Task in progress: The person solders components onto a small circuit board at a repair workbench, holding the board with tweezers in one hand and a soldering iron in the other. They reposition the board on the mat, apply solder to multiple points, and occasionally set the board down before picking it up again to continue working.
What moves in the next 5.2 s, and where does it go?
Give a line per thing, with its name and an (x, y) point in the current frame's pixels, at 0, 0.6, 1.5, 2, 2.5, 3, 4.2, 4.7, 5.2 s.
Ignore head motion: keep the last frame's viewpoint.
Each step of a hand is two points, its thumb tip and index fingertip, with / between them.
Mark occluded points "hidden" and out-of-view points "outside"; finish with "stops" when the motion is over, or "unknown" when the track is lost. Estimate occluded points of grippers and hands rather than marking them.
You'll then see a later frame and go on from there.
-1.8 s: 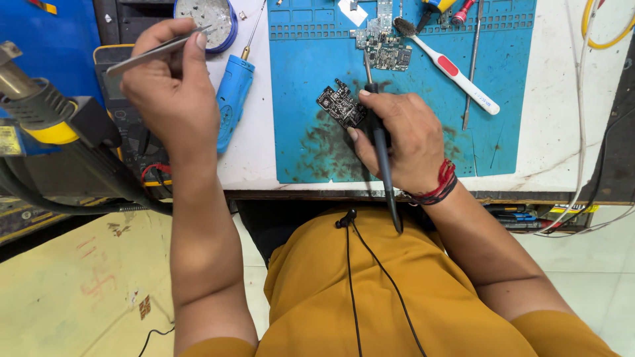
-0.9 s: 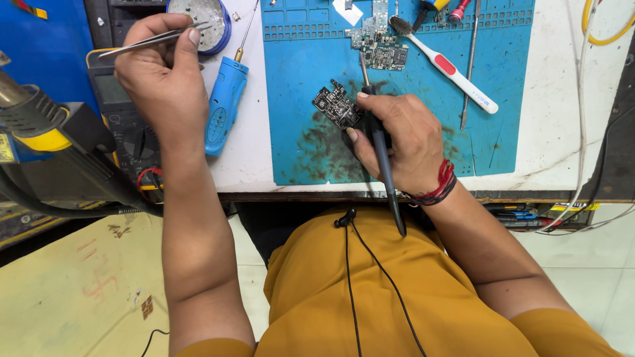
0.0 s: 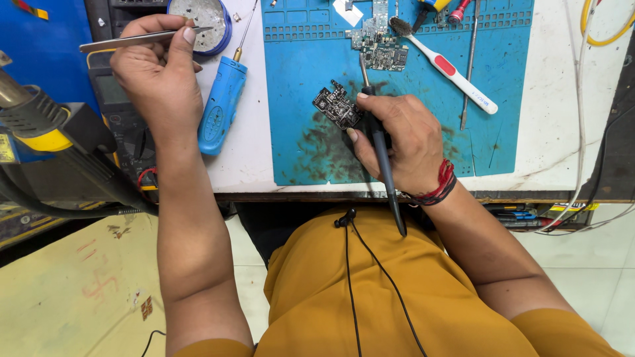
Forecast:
metal tweezers: (145, 38) (145, 36) (270, 106) (295, 119) (302, 120) stops
dark gray soldering iron: (380, 144) (380, 145) (418, 148) (440, 158) (439, 163) (431, 162) stops
left hand: (190, 26)/(181, 22) (190, 23)/(178, 19) (310, 101)/(302, 96) (331, 115)/(324, 110) (334, 117)/(329, 113) stops
right hand: (355, 130)/(361, 97) (356, 131)/(362, 97) (383, 118)/(393, 98) (394, 132)/(398, 129) (392, 135)/(397, 138) (383, 137)/(390, 138) stops

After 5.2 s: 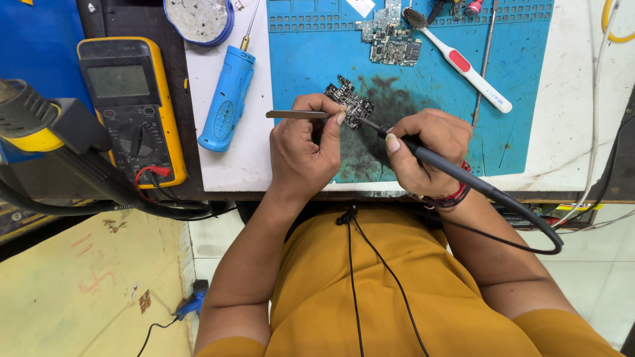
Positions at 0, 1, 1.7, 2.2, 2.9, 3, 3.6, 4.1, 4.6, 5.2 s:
metal tweezers: (309, 114) (309, 115) (318, 121) (316, 119) (315, 119) (316, 119) (315, 118) (288, 113) (283, 113) (239, 118)
dark gray soldering iron: (440, 163) (445, 163) (439, 161) (437, 161) (438, 160) (439, 161) (446, 158) (534, 279) outside (357, 129)
left hand: (340, 111)/(336, 108) (340, 112)/(336, 109) (349, 116)/(344, 109) (347, 115)/(343, 107) (346, 114)/(342, 108) (346, 114)/(342, 108) (347, 114)/(342, 108) (327, 108)/(316, 99) (325, 108)/(313, 98) (261, 105)/(250, 97)
right hand: (392, 134)/(399, 137) (397, 132)/(404, 134) (394, 130)/(402, 133) (394, 130)/(400, 132) (394, 129)/(400, 131) (395, 130)/(401, 132) (411, 123)/(413, 115) outside/(616, 355) outside (335, 126)/(342, 78)

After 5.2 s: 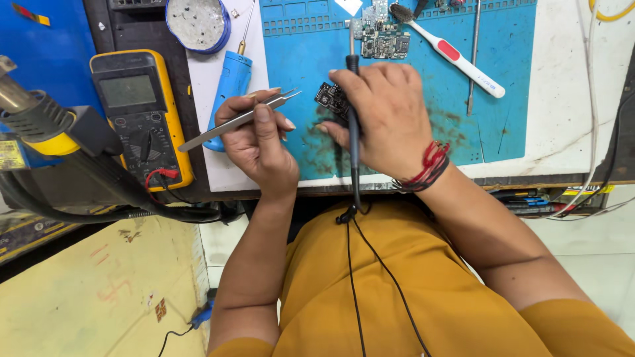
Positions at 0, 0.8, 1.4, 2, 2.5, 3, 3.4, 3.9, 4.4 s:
metal tweezers: (240, 120) (246, 116) (271, 110) (295, 107) (300, 106) (297, 107) stops
dark gray soldering iron: (354, 124) (358, 134) (426, 120) (441, 139) (437, 138) (434, 140) (429, 141) stops
small black circuit board: (338, 102) (344, 112) (351, 106) stops
left hand: (261, 106)/(250, 100) (268, 106)/(255, 99) (305, 101)/(294, 93) (327, 101)/(320, 98) (330, 101)/(322, 99) (327, 100)/(318, 97) stops
right hand: (333, 122)/(336, 75) (339, 136)/(333, 90) (389, 89)/(402, 67) (389, 119)/(389, 115) (384, 119)/(387, 115) (382, 120)/(385, 115) (378, 121)/(380, 115) stops

